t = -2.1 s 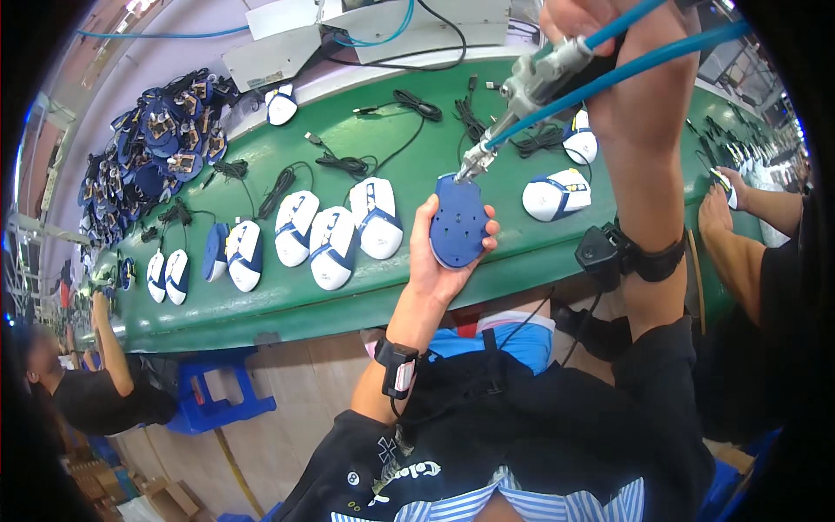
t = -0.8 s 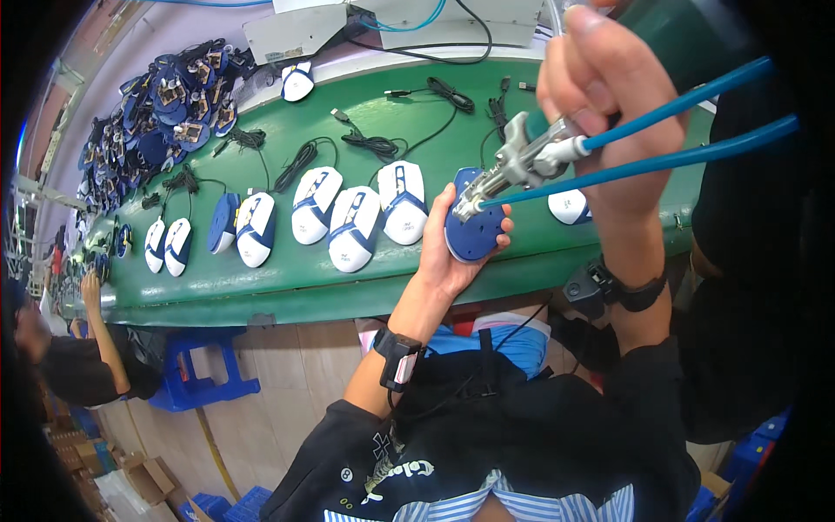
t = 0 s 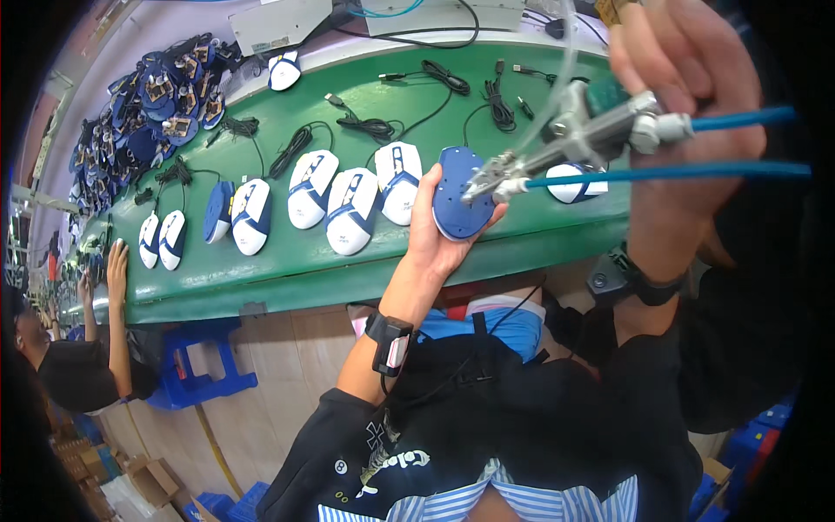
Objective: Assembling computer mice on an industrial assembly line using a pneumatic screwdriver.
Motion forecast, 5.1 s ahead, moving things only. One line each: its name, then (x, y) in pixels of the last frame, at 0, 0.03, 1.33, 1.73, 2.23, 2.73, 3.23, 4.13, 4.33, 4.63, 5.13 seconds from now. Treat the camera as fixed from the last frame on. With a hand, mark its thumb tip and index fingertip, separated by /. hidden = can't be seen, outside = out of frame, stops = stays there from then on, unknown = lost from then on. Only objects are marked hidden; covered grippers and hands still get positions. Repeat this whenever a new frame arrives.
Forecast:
green pneumatic screwdriver: (620, 98) (634, 107) (562, 159) (517, 165) (750, 199) (728, 248) (631, 258) (691, 194) (715, 253) outside (610, 43)
white and blue wired mouse: (462, 193) (464, 193) (460, 193) (464, 191) (479, 184) (490, 183) (489, 166) stops
white and blue wired mouse: (399, 181) (399, 181) (399, 181) (399, 181) (399, 181) (399, 181) (399, 181) (399, 181) (427, 172) (386, 170) (403, 169)
left hand: (437, 167)/(475, 167) (437, 166)/(474, 165) (425, 171)/(460, 167) (432, 169)/(465, 168) (469, 164)/(474, 150) (503, 214)/(505, 167) outside (418, 191)/(358, 162) (443, 211)/(403, 159) (403, 201)/(380, 147) (386, 150)/(415, 146)
right hand: (637, 24)/(614, 6) (642, 30)/(621, 12) (601, 43)/(607, 23) (540, 92)/(534, 79) (745, 144)/(739, 92) (732, 196)/(740, 152) (673, 190)/(668, 120) (646, 153)/(658, 99) (726, 199)/(719, 138) outside (562, 14)/outside

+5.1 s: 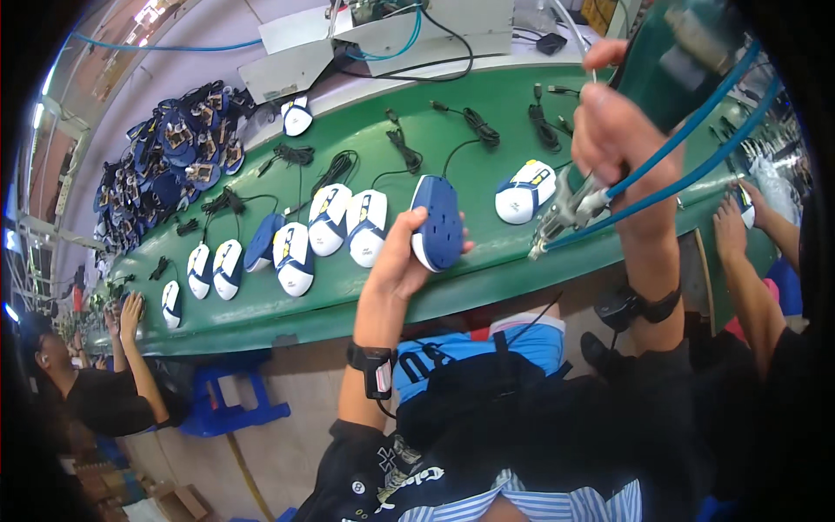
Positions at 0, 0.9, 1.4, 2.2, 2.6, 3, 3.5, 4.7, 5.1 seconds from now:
green pneumatic screwdriver: (633, 117) (437, 92) (436, 93) (396, 82) (348, 2) (202, 8) (319, 150) (336, 188) hidden
white and blue wired mouse: (436, 223) (426, 241) (420, 243) (416, 248) (406, 269) (388, 271) (400, 252) (406, 252) (421, 253)
left hand: (420, 209)/(446, 198) (394, 208)/(426, 198) (384, 211)/(424, 209) (380, 214)/(419, 204) (364, 234)/(416, 234) (339, 246)/(382, 236) (360, 225)/(406, 218) (377, 224)/(411, 218) (358, 215)/(425, 198)
right hand: (589, 92)/(585, 66) (399, 43)/(414, 27) (397, 58)/(395, 52) (346, 40)/(358, 18) (290, 2)/outside outside (280, 94)/(282, 63) (302, 131)/(303, 120) unknown

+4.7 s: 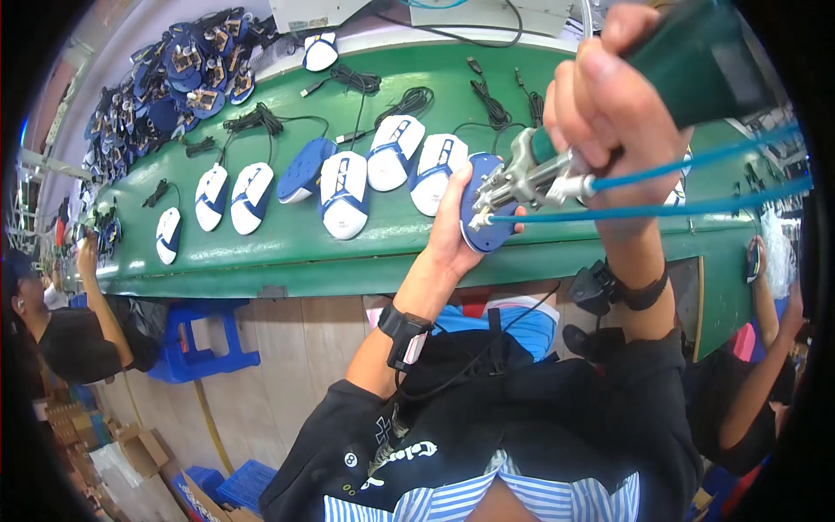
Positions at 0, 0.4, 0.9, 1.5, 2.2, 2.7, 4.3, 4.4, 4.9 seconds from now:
green pneumatic screwdriver: (613, 117) hidden (734, 115) (699, 136) hidden hidden hidden hidden hidden
white and blue wired mouse: (487, 202) (543, 201) (541, 166) (538, 179) (565, 174) (572, 180) (636, 209) stops
white and blue wired mouse: (438, 174) (438, 174) (438, 174) (438, 174) (438, 174) (438, 174) (438, 174) (564, 166) (530, 178)
white and blue wired mouse: (394, 151) (394, 151) (394, 151) (394, 151) (394, 151) (394, 151) (394, 151) (394, 151) (510, 138)
left hand: (468, 166)/(505, 169) (530, 148)/(585, 153) (543, 130)/(568, 131) (537, 143)/(560, 146) (576, 126)/(599, 126) (581, 145)/(603, 145) (640, 200)/(622, 137) (625, 209)/(616, 147) (601, 230)/(598, 163)

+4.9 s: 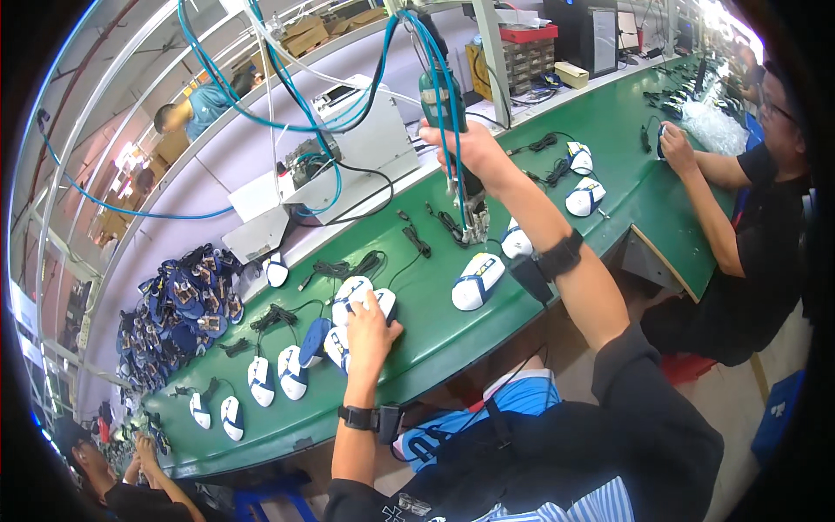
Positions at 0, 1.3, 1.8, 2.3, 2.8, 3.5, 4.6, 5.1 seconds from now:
green pneumatic screwdriver: (453, 144) (350, 265) (350, 257) (348, 269) (348, 273) (342, 297) (378, 293) (381, 295)
white and blue wired mouse: (380, 311) (412, 323) (415, 321) (415, 324) (411, 324) stops
white and blue wired mouse: (350, 298) (375, 281) stops
left hand: (394, 325)/(365, 293) (363, 314)/(387, 306) (367, 311)/(392, 304) (368, 313)/(393, 306) (365, 315)/(391, 307) (368, 314)/(395, 303) stops
right hand: (423, 130)/(430, 142) (324, 233)/(330, 238) (317, 208)/(333, 230) (324, 241)/(329, 241) (317, 235)/(318, 232) (309, 265)/(319, 266) (352, 256)/(360, 258) (358, 266)/(365, 260)

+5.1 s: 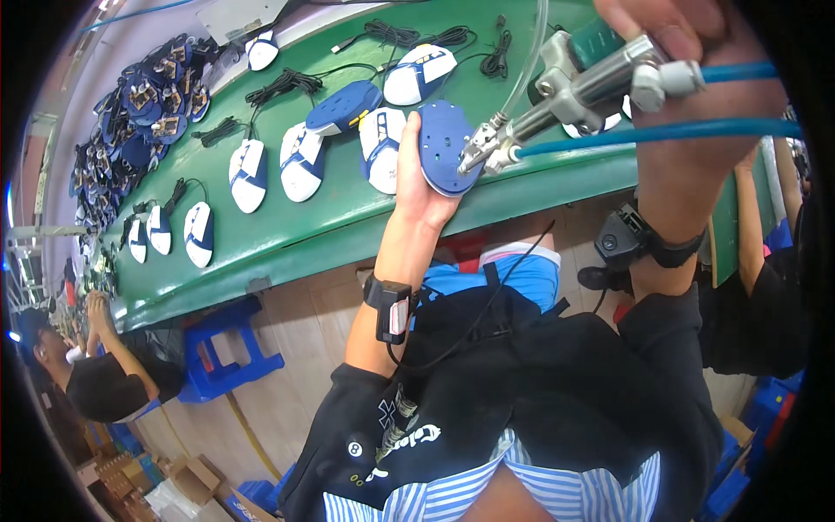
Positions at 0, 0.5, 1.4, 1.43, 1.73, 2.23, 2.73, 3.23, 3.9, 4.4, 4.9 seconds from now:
green pneumatic screwdriver: (613, 39) (538, 102) (767, 110) (761, 94) (747, 80) hidden (192, 20) (168, 43) (177, 31) (128, 84) (130, 113)
white and blue wired mouse: (447, 149) (440, 152) (516, 95) (515, 116) stops
white and blue wired mouse: (343, 107) (343, 107) (343, 107) (343, 107) (346, 102) (359, 101) (323, 148) (305, 156) (299, 168) (285, 176) (305, 187)
left hand: (406, 118)/(454, 115) (408, 124)/(445, 121) (515, 101)/(467, 46) (503, 97)/(462, 47) (364, 94)/(331, 79) (355, 80)/(370, 75) (285, 135)/(339, 108) (274, 140)/(327, 117) (271, 148)/(317, 122) (264, 152)/(303, 131) (275, 160)/(315, 140)

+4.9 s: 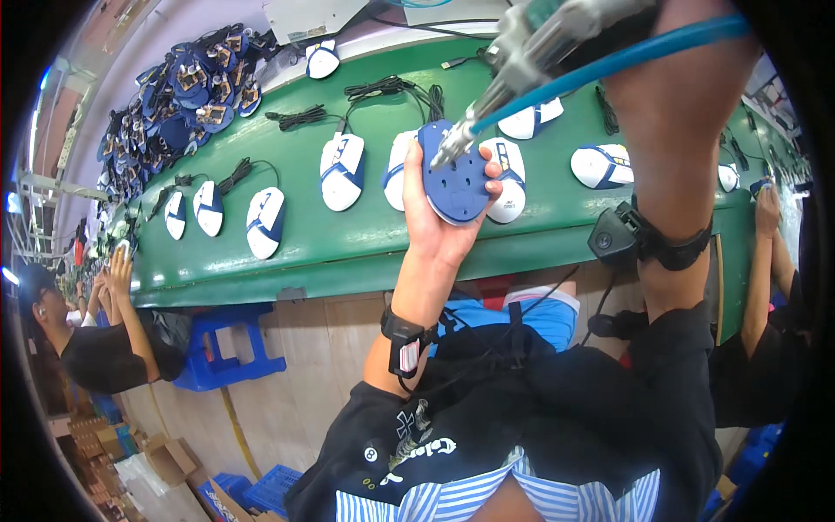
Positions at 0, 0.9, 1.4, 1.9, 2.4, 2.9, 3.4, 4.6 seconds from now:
green pneumatic screwdriver: (501, 4) (565, 85) (608, 81) (586, 102) (656, 117) (639, 123) (673, 149) hidden
white and blue wired mouse: (454, 171) (471, 184) (473, 176) (479, 181) (471, 180) (480, 183) (468, 183) (609, 77)
left hand: (410, 139)/(465, 131) (423, 148)/(478, 143) (424, 144)/(468, 135) (437, 150)/(487, 142) (420, 150)/(464, 137) (434, 148)/(473, 138) (419, 150)/(458, 140) (593, 61)/(576, 68)

